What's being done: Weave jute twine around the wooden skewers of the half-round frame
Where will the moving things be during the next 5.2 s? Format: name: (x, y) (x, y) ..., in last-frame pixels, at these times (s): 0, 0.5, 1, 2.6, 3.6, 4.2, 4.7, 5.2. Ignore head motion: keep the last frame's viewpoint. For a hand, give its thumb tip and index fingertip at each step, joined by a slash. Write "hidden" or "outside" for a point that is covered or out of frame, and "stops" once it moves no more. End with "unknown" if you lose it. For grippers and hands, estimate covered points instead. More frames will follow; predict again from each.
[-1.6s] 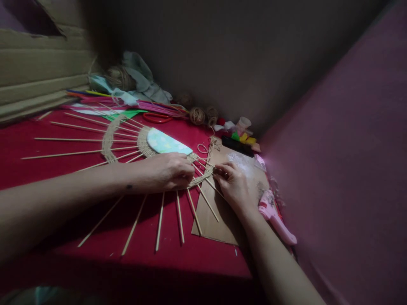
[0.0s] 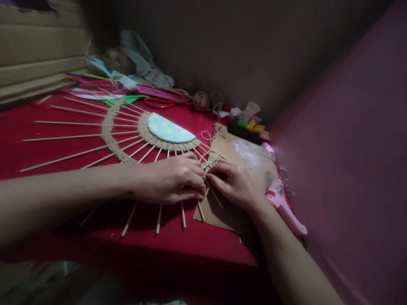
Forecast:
strand of jute twine: (206, 165) (207, 159) (203, 170) (192, 169) (175, 187) (187, 168) (177, 182) (174, 146)
left hand: (202, 195)/(203, 201) (210, 201)/(204, 207) (224, 227)/(228, 229) (162, 175)/(170, 177) (163, 194)/(165, 199) (172, 230)/(171, 245) (174, 255)/(171, 256) unknown
right hand: (210, 175)/(206, 178) (203, 178)/(212, 184) (207, 176)/(215, 179) (214, 172)/(213, 169) (192, 183)/(184, 184) (188, 187)/(181, 191) (179, 184)/(182, 188) (199, 169)/(197, 168)

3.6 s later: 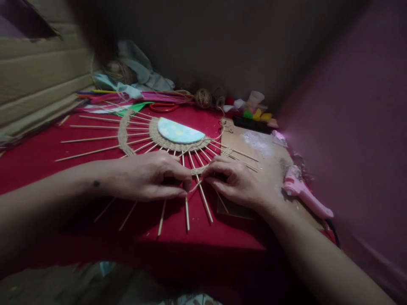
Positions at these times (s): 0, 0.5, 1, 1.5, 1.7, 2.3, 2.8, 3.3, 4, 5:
half-round skewer frame with pale blue centre: (175, 148) (175, 150) (177, 151) (178, 151) (177, 150) (173, 148) (173, 150) (172, 148) (183, 141) (187, 140)
strand of jute twine: (196, 184) (205, 164) (197, 179) (188, 146) (194, 153) (192, 150) (190, 153) (191, 154) (198, 163) (199, 165)
left hand: (187, 192)/(189, 196) (203, 223)/(204, 238) (208, 246)/(204, 248) unknown
right hand: (211, 178)/(203, 180) (208, 182)/(201, 188) (198, 181)/(201, 184) (216, 164)/(213, 163) (231, 153)/(227, 151) (220, 160)/(214, 151) (218, 163)/(211, 156) (230, 166)/(216, 146) (240, 151)/(229, 145) (225, 159)/(215, 160)

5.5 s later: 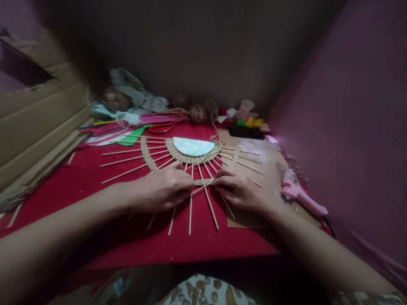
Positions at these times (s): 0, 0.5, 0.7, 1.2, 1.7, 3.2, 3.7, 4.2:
strand of jute twine: (201, 188) (206, 198) (213, 199) (206, 193) (190, 163) (173, 212) hidden hidden
left hand: (190, 193)/(190, 197) (201, 208)/(192, 218) (214, 218)/(206, 226) (213, 246)/(208, 251) (171, 176)/(158, 181) (158, 236)/(136, 248) unknown
right hand: (218, 187)/(210, 189) (213, 187)/(211, 192) (215, 189)/(213, 194) (216, 189)/(213, 195) (219, 187)/(208, 183) (190, 195)/(185, 195) (183, 195)/(182, 196) (186, 193)/(183, 194)

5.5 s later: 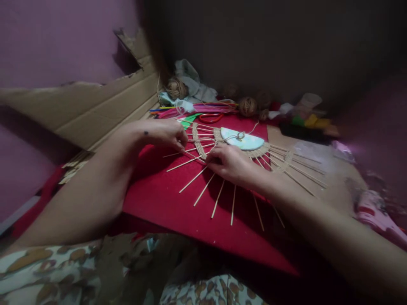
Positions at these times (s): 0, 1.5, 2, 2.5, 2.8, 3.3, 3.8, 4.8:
strand of jute twine: (194, 156) (185, 180) (188, 185) (184, 176) (195, 149) (184, 127) (189, 128) (195, 154)
left hand: (184, 152)/(177, 152) (165, 190)/(165, 195) (166, 196)/(161, 205) (160, 180)/(158, 187) (181, 141)/(180, 143) (177, 108)/(178, 112) (175, 105)/(180, 102) (186, 147)/(181, 148)
right hand: (213, 165)/(207, 167) (207, 166)/(206, 168) (208, 165)/(207, 171) (209, 166)/(207, 170) (212, 160)/(204, 159) (209, 165)/(203, 168) (209, 165)/(204, 169) (217, 165)/(207, 156)

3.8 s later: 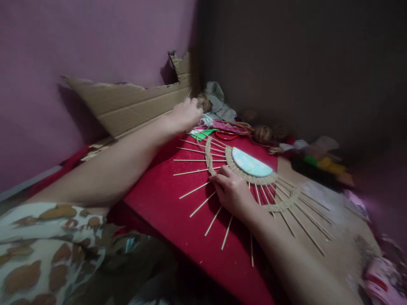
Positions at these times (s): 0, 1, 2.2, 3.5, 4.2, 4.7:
strand of jute twine: (205, 140) (204, 165) (188, 157) (193, 151) (220, 140) (219, 136)
left hand: (199, 117)/(203, 115) (198, 157)/(193, 156) (175, 150)/(173, 150) (185, 141)/(180, 143) (206, 140)/(203, 140) (207, 137)/(203, 139)
right hand: (215, 180)/(209, 182) (223, 182)/(216, 170) (207, 159)/(204, 160) (209, 160)/(205, 155) (207, 156)/(205, 156) (229, 150)/(234, 150)

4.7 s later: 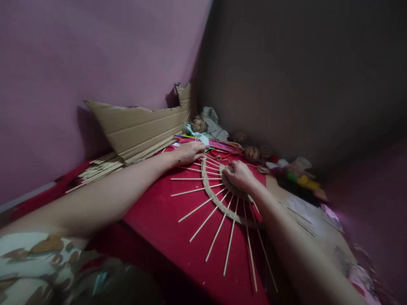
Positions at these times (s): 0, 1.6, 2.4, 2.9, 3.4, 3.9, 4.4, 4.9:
half-round skewer frame with pale blue centre: (240, 191) (245, 201) (248, 206) stops
strand of jute twine: (216, 155) (195, 158) (214, 162) (211, 167) (203, 180) (199, 184) (188, 187) (187, 192)
left hand: (205, 156)/(201, 157) (187, 139)/(189, 140) (207, 182)/(206, 180) (204, 174)/(202, 177) (199, 176)/(195, 175) (190, 175)/(187, 175) (177, 179)/(172, 181) (173, 182)/(168, 182)
right hand: (225, 168)/(229, 168) (222, 175)/(226, 180) (222, 199)/(217, 201) (222, 199)/(217, 202) (222, 200)/(216, 199) (209, 186)/(204, 188) (205, 184)/(205, 186) (206, 183)/(205, 186)

